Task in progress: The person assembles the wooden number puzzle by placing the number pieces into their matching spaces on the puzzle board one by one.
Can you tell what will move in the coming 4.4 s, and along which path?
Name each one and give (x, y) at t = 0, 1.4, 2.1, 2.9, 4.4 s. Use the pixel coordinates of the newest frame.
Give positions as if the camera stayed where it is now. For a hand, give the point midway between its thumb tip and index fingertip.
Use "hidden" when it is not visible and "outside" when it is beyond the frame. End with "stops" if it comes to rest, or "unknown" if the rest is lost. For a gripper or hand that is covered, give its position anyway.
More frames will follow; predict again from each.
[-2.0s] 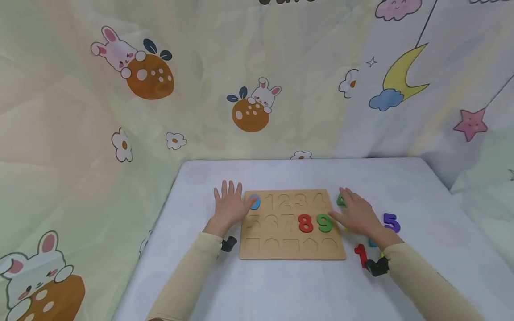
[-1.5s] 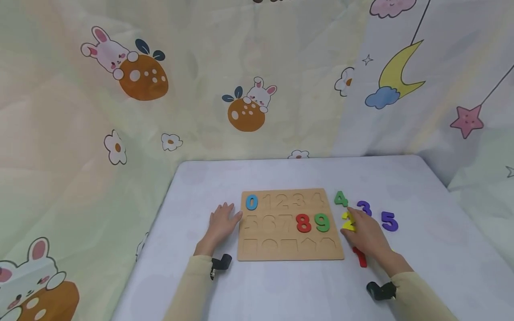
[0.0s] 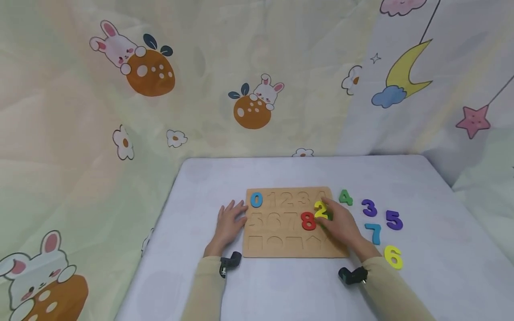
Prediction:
yellow number 2 piece: (320, 210) (289, 199) stops
right hand: (322, 209) (290, 199) (288, 199) (296, 197) (372, 205)

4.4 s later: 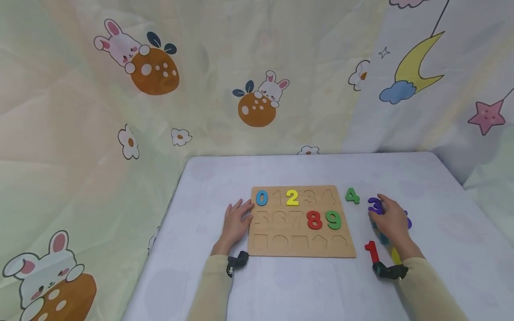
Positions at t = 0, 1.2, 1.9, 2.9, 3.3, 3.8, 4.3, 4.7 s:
purple number 3 piece: (376, 205) (362, 200) (341, 199) (324, 197) (316, 197) (313, 197) stops
right hand: (379, 203) (366, 199) (344, 199) (326, 197) (318, 196) (314, 196) stops

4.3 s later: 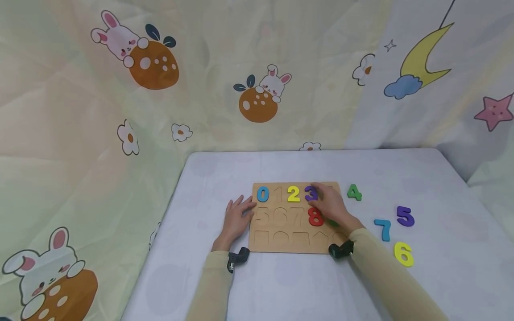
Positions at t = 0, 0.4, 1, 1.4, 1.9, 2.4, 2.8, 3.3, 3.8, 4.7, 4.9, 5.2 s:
green number 4 piece: (354, 193) (354, 193) (354, 193) (354, 193) (355, 192) (353, 192) (353, 192) (353, 192) (347, 192) (335, 194) stops
right hand: (313, 193) (314, 193) (327, 188) (345, 187) (359, 190) (360, 192) (359, 191) (358, 191) (352, 190) (339, 193) stops

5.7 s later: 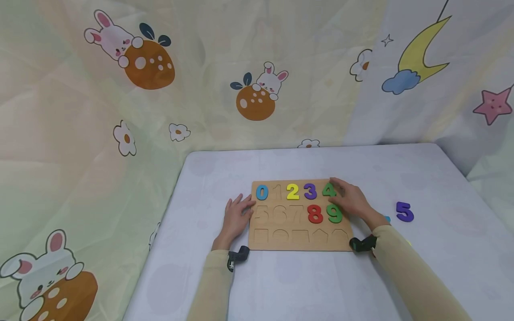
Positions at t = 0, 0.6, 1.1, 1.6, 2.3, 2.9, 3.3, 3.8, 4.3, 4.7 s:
right hand: (333, 189) (336, 189) (344, 193) (362, 200) (392, 202) (412, 205) (410, 209) (408, 208) stops

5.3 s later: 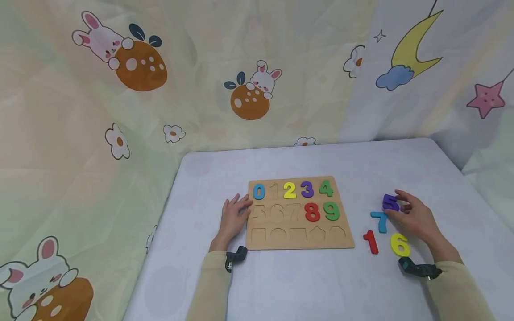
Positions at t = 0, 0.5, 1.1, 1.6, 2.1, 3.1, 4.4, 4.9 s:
purple number 5 piece: (390, 203) (374, 202) (347, 206) (331, 209) (316, 210) (293, 211) (267, 213) (262, 211)
right hand: (395, 200) (376, 200) (350, 205) (331, 208) (317, 209) (293, 211) (265, 213) (260, 211)

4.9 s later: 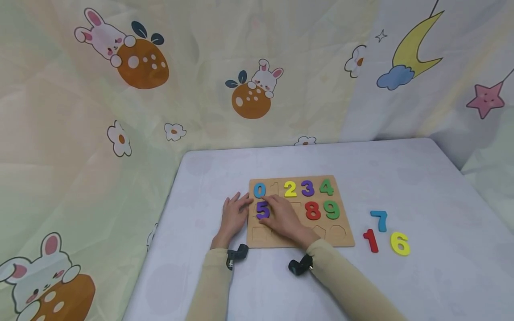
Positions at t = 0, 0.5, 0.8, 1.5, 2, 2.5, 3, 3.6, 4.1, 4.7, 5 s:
right hand: (261, 210) (261, 211) (261, 211) (260, 211) (261, 211) (268, 211) (292, 203) (325, 198) (358, 200) (381, 209) (385, 215)

